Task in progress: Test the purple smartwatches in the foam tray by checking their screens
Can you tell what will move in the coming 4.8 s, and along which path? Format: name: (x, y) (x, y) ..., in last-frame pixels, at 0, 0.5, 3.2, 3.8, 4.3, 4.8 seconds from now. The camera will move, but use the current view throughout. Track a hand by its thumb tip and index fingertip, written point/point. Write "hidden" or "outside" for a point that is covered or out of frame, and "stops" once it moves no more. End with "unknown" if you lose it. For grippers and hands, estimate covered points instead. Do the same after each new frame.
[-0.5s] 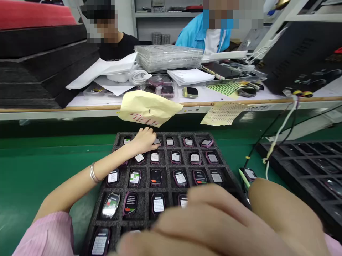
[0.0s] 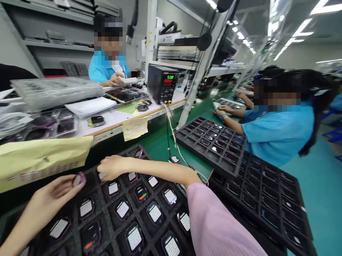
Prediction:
purple smartwatch: (72, 189) (74, 198) hidden hidden (7, 216) (69, 211)
purple smartwatch: (103, 174) (105, 161) hidden hidden (106, 176) (111, 178)
right hand: (104, 175)/(104, 174) (100, 171)/(102, 161) unknown

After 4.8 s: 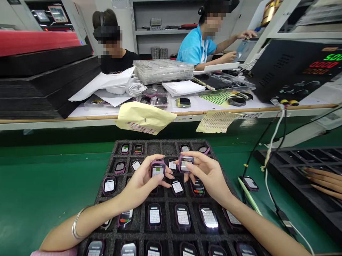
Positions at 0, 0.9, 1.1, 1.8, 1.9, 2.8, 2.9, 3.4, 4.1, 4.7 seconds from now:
purple smartwatch: (158, 170) (154, 170) (152, 168) (150, 167) (151, 163) (154, 150) stops
purple smartwatch: (186, 164) (182, 167) (179, 166) (169, 148) (167, 149) hidden hidden hidden (169, 150) (169, 150)
purple smartwatch: (185, 149) (185, 149) (185, 149) hidden hidden (190, 152) (188, 152) (178, 141) (162, 165) (161, 168)
purple smartwatch: (204, 150) (204, 150) (204, 150) (204, 150) (204, 150) (208, 153) (208, 153) (220, 158) (196, 174) (198, 173)
left hand: (163, 172)/(165, 156) (162, 173)/(162, 157) (160, 167)/(161, 158) (160, 180)/(154, 149) (158, 169)/(153, 145) (190, 157)/(187, 150) (190, 156)/(188, 150) (184, 145)/(181, 137) (165, 174)/(169, 153) (166, 177)/(166, 158)
right hand: (185, 163)/(181, 154) (184, 163)/(178, 154) (182, 172)/(176, 154) (167, 154)/(166, 143) (167, 155)/(164, 143) (201, 159)/(198, 148) (202, 159)/(200, 147) (207, 159)/(207, 146) (189, 186)/(181, 159) (189, 172)/(183, 160)

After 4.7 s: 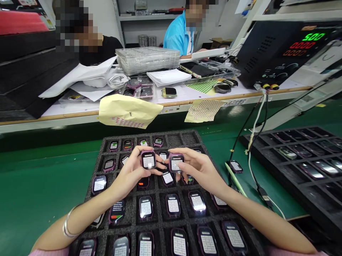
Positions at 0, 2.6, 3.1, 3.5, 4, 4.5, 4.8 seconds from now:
purple smartwatch: (176, 163) hidden hidden (176, 151) (178, 157) (175, 158) (175, 159)

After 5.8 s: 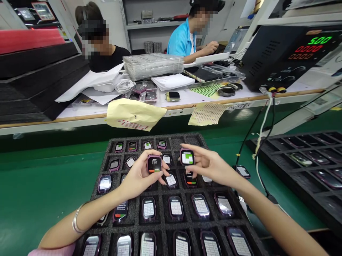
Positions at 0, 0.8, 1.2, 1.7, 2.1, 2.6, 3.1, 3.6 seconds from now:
purple smartwatch: (154, 164) (167, 164) (164, 162) (166, 162) (178, 144) stops
purple smartwatch: (187, 157) (194, 142) (193, 142) (193, 141) (194, 144) stops
purple smartwatch: (185, 159) (185, 159) (185, 159) (185, 159) (185, 159) (186, 161) (183, 165) (160, 166)
purple smartwatch: (202, 157) (202, 157) (202, 157) (202, 157) (202, 157) (203, 159) (203, 159) (196, 166)
left hand: (165, 173)/(161, 156) (176, 172)/(176, 153) (175, 160)/(175, 153) (179, 172)/(174, 147) (183, 151)/(182, 138) (187, 164)/(187, 154) (188, 170)/(186, 162) (163, 176)/(163, 158)
right hand: (187, 164)/(181, 143) (194, 146)/(191, 138) (193, 145)/(191, 138) (193, 146)/(191, 135) (225, 143)/(218, 156) (207, 164)/(200, 155) (207, 172)/(206, 158) (203, 184)/(192, 156)

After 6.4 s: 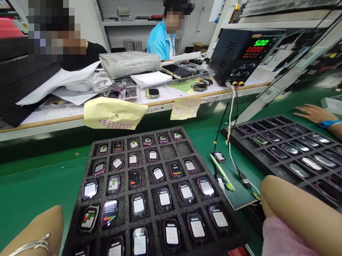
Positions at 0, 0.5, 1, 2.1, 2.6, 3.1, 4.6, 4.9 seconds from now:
purple smartwatch: hidden hidden (173, 153) (173, 158) (174, 161) (176, 161) (183, 147) (183, 147)

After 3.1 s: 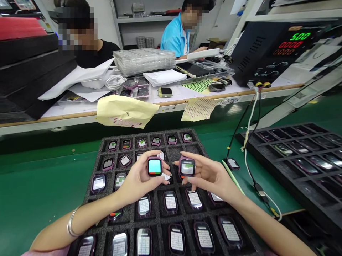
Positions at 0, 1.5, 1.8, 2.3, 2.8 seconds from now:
purple smartwatch: (154, 166) hidden hidden hidden (173, 149)
purple smartwatch: (187, 167) (194, 151) (194, 151) hidden hidden
purple smartwatch: hidden (141, 157) (141, 157) (147, 150) (147, 163)
purple smartwatch: (161, 156) (160, 155) (160, 152) (168, 153) (171, 156)
left hand: (165, 176)/(162, 153) (139, 162)/(141, 157) (141, 162)/(142, 153) (149, 158)/(152, 143) (147, 171)/(152, 152)
right hand: (188, 177)/(181, 151) (161, 161)/(160, 153) (161, 160)/(159, 149) (166, 162)/(165, 143) (172, 152)/(167, 147)

